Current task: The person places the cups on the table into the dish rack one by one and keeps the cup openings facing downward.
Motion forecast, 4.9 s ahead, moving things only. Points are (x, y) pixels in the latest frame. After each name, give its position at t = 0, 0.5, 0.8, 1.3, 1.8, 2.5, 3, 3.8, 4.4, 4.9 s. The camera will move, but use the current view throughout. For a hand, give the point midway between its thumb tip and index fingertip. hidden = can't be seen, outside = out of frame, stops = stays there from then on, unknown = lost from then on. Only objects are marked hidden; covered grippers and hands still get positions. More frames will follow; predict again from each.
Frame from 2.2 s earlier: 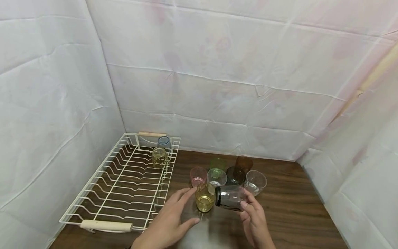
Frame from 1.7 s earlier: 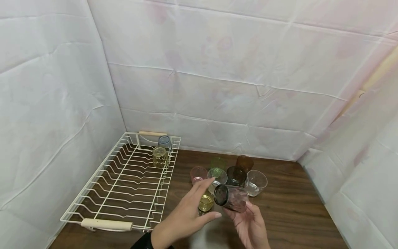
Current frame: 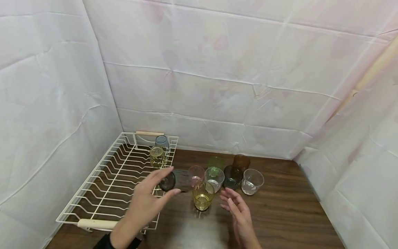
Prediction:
smoky gray glass cup: (175, 181) (141, 167) (142, 168) (149, 170) (153, 170) stops
left hand: (175, 181) (139, 165) (142, 164) (149, 168) (153, 166) (153, 163) (154, 164) (154, 164) (154, 165) (150, 154)

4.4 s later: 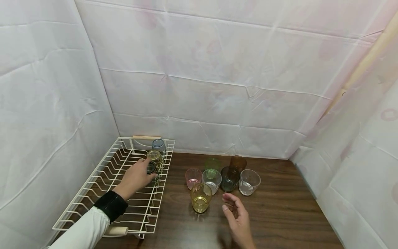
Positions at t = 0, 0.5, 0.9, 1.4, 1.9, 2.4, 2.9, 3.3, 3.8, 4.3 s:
left hand: (151, 168) (147, 157) (142, 159) (157, 183) (163, 201) (163, 205) (159, 207) (155, 212) stops
right hand: (224, 202) (223, 199) (221, 196) (210, 191) (202, 192) (197, 194) (198, 195) (199, 197) (199, 200) (203, 194)

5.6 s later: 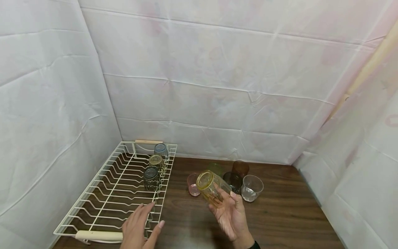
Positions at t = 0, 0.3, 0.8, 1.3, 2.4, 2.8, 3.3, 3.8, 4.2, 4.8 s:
tall yellow glass cup: (213, 187) (211, 188) (208, 190) (209, 191) (196, 192) (188, 190) (167, 189) (144, 191) (139, 195) (142, 198)
left hand: (158, 214) (167, 204) (195, 188) (209, 185) (195, 187) (187, 186) (166, 184) (141, 186) (135, 188) (139, 192)
right hand: (221, 189) (219, 189) (215, 192) (216, 194) (208, 195) (207, 194) (211, 193) (213, 192) stops

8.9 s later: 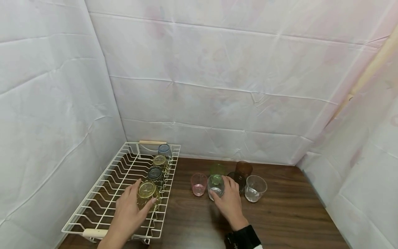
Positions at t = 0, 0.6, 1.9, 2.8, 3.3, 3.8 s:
tall clear cup: (216, 187) (216, 186) (217, 184) (215, 182) (220, 175) (221, 175)
right hand: (215, 185) (215, 185) (217, 182) (220, 181) (226, 176) (228, 175)

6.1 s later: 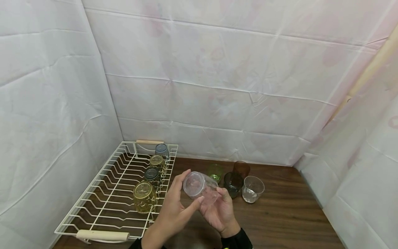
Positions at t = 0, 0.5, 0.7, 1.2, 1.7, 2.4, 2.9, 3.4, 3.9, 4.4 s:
tall clear cup: (200, 189) (190, 193) (178, 197) (142, 209) (129, 214) (128, 210) (129, 213) (131, 215) (132, 218) (132, 220)
left hand: (196, 185) (187, 190) (173, 193) (135, 205) (122, 211) (121, 207) (124, 210) (126, 212) (127, 216) (128, 219)
right hand: (206, 184) (204, 182) (211, 178) (224, 173) (226, 172) (230, 172) stops

